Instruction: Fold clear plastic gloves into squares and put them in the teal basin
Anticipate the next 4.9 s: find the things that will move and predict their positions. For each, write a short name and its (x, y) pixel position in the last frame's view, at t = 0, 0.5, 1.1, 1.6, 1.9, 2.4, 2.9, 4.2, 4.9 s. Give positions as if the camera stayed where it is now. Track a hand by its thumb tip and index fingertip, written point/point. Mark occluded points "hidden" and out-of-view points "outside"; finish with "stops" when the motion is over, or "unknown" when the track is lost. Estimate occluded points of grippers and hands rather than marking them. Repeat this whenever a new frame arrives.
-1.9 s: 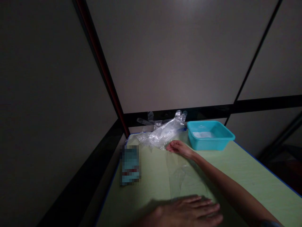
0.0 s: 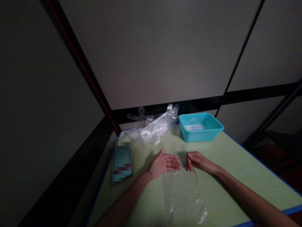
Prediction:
clear plastic glove: (183, 185) (183, 186) (181, 187) (181, 186) (177, 181) (178, 161) stops
left hand: (162, 147)/(178, 158) (163, 148)/(178, 159) (157, 144)/(174, 153) (166, 151)/(181, 163) (167, 151)/(181, 163) (164, 150)/(179, 161) (169, 155)/(177, 156) (168, 152)/(174, 149) (166, 155)/(167, 146)
right hand: (189, 153)/(191, 165) (188, 156)/(192, 169) (190, 182)/(192, 184) (208, 218)/(207, 223) (202, 196)/(200, 199) (188, 149)/(190, 150) (189, 158)/(189, 159) (185, 156)/(181, 149) (186, 156)/(181, 149)

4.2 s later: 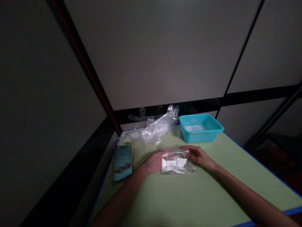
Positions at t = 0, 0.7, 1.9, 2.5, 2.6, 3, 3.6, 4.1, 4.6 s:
left hand: (168, 152)/(174, 149) (166, 155)/(168, 147) (183, 189)/(182, 166) (181, 189)/(181, 168) (180, 189)/(181, 168) (182, 192)/(184, 169) (187, 196)/(185, 172) (190, 203)/(190, 175) (190, 203)/(190, 175)

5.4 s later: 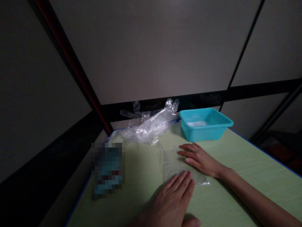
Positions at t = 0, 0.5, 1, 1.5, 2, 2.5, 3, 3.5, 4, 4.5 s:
left hand: (200, 224)/(197, 182) (168, 172)/(171, 159) (160, 165)/(163, 151) (162, 165)/(165, 152) (166, 166)/(169, 155) (165, 166)/(168, 154) (172, 175)/(174, 155) (173, 179)/(173, 158) (172, 181)/(177, 164) (172, 185)/(178, 171)
right hand: (185, 161)/(177, 155) (186, 159)/(178, 152) (194, 156)/(188, 157) (197, 156)/(190, 154) (199, 156)/(193, 156) (198, 159)/(190, 155) (183, 170)/(177, 151) (183, 178)/(177, 156) (200, 181)/(191, 173) (205, 181)/(203, 184)

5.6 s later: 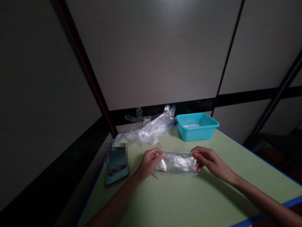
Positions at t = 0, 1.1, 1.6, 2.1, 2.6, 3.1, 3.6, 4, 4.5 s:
clear plastic glove: (176, 162) (181, 170) (180, 168) (181, 168) (181, 167) (182, 169) (181, 169) (181, 169) (183, 168)
left hand: (166, 155)/(163, 157) (180, 150)/(182, 141) (163, 157)/(166, 154) (165, 159)/(168, 153) (169, 163)/(173, 152) (164, 159)/(169, 153) (166, 159)/(169, 156) (165, 159)/(169, 157) (174, 169)/(173, 149)
right hand: (192, 153)/(192, 159) (199, 168)/(191, 156) (193, 170)/(185, 150) (206, 179)/(202, 181) (207, 186)/(203, 191) (188, 171)/(179, 150) unknown

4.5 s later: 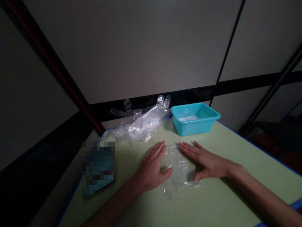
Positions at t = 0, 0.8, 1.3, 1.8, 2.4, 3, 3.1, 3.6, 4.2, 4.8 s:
left hand: (168, 170)/(168, 147) (175, 184)/(170, 152) (175, 184)/(170, 153) stops

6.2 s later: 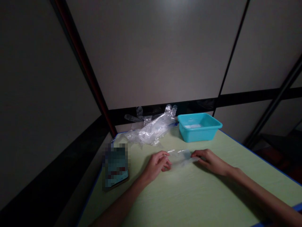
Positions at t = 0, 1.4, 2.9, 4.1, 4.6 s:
clear plastic glove: (180, 158) (167, 160) stops
left hand: (169, 157)/(170, 157) (158, 152)/(159, 145) (183, 187)/(183, 162) (184, 192)/(185, 165) (185, 194)/(185, 165)
right hand: (196, 160)/(192, 162) (194, 160)/(191, 159) (190, 173)/(183, 163) (190, 172)/(183, 159) (190, 173)/(182, 161)

